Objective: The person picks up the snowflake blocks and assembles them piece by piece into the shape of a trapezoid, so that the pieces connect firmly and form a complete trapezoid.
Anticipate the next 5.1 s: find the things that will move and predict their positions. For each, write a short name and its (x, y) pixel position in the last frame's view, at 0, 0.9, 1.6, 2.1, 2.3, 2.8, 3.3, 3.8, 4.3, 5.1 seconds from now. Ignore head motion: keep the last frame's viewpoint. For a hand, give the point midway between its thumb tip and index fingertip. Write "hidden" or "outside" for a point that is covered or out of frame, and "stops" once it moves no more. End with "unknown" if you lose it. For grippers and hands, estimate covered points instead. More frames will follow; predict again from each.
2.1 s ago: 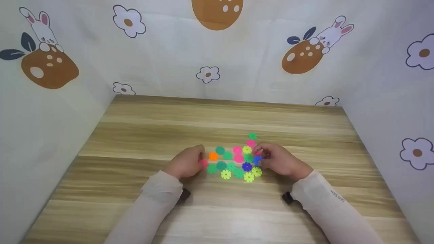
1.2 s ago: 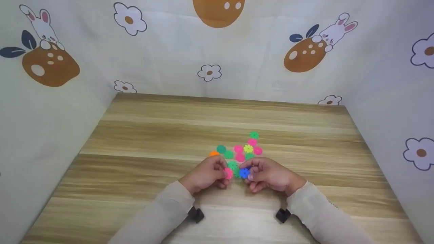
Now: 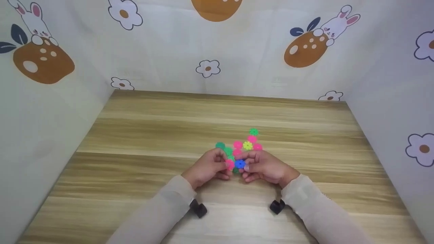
right hand: (236, 166) (236, 167) (236, 172) (235, 172) (235, 171) (235, 171) (237, 161) (254, 146) (254, 150) (256, 157)

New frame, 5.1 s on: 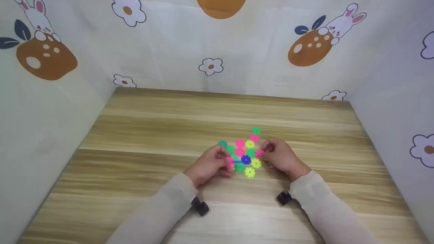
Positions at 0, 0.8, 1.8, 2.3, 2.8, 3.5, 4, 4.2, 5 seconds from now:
pink snowflake block: (260, 154) (253, 155) (247, 160) (245, 163) (242, 161) (235, 161) stops
yellow snowflake block: (256, 163) (256, 163) hidden hidden hidden (253, 163) (254, 164) (255, 164) (247, 160)
right hand: (258, 156) (251, 155) (246, 160) (244, 163) (242, 162) (251, 162) (253, 167) (255, 168) (245, 161)

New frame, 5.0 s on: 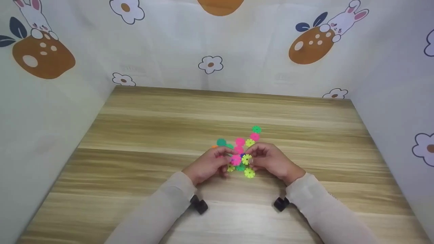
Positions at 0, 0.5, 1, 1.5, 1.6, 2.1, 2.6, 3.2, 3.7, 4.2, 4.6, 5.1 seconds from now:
right hand: (245, 160) (245, 160) (243, 160) (242, 161) (242, 161) (241, 161) (241, 162) (251, 150) (253, 153) (254, 160) (251, 160) (249, 157)

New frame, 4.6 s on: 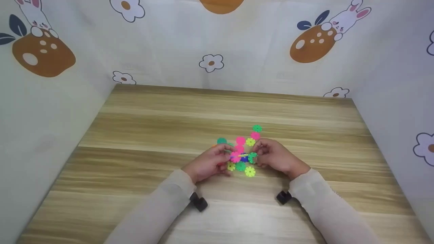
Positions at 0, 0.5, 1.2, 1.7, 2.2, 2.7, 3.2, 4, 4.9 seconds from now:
pink snowflake block: (235, 157) (235, 157) (235, 159) (235, 160) (234, 160) (234, 158) (228, 160) (225, 159) (226, 165)
yellow snowflake block: (243, 155) (243, 156) (243, 157) (242, 160) (242, 159) (241, 157) (234, 156) (231, 155) hidden
green snowflake block: (252, 157) (252, 156) (250, 157) (250, 158) (249, 158) (248, 156) (241, 153) (235, 150) (235, 151)
pink snowflake block: (256, 136) (256, 136) (256, 136) (256, 136) (256, 136) (256, 136) (256, 136) (253, 136) (258, 148)
right hand: (252, 159) (250, 156) (247, 157) (247, 158) (247, 158) (245, 156) (241, 152) (253, 141) (255, 151)

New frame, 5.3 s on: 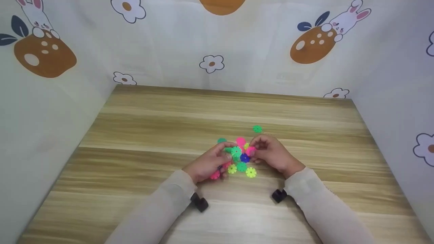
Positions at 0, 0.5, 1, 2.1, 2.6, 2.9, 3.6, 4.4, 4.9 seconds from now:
green snowflake block: (258, 129) (258, 129) (258, 129) (258, 129) (258, 129) (258, 129) (258, 129) (256, 130) (256, 141)
right hand: (248, 153) (244, 153) (243, 155) (242, 158) (242, 159) (242, 158) (242, 160) (255, 141) (257, 145)

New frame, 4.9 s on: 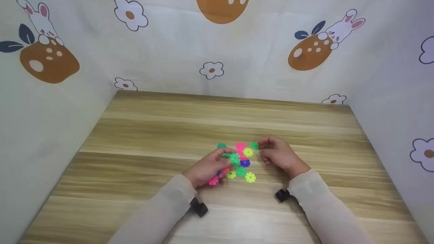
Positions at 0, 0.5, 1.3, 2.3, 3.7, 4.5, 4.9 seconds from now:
green snowflake block: (255, 146) (258, 155) (251, 158) (248, 158) stops
right hand: (257, 150) (256, 157) (249, 158) (247, 158) (253, 158) stops

